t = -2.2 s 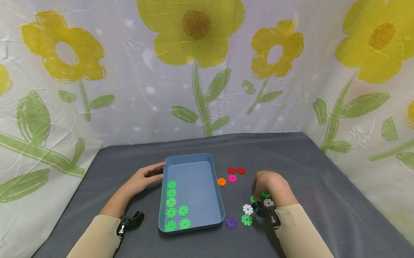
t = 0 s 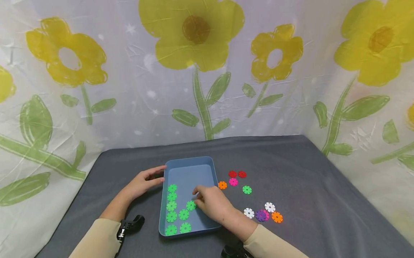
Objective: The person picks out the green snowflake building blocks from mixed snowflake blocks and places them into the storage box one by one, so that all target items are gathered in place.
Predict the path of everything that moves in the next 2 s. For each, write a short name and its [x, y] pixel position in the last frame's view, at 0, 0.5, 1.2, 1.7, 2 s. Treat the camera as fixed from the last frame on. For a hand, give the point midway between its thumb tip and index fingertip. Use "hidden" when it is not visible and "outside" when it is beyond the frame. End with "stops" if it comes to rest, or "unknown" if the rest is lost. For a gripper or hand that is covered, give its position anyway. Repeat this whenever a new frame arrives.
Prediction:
green snowflake block: [191, 206] [183, 201] stops
right hand: [189, 197] [184, 194] [242, 187] [247, 190] [243, 191]

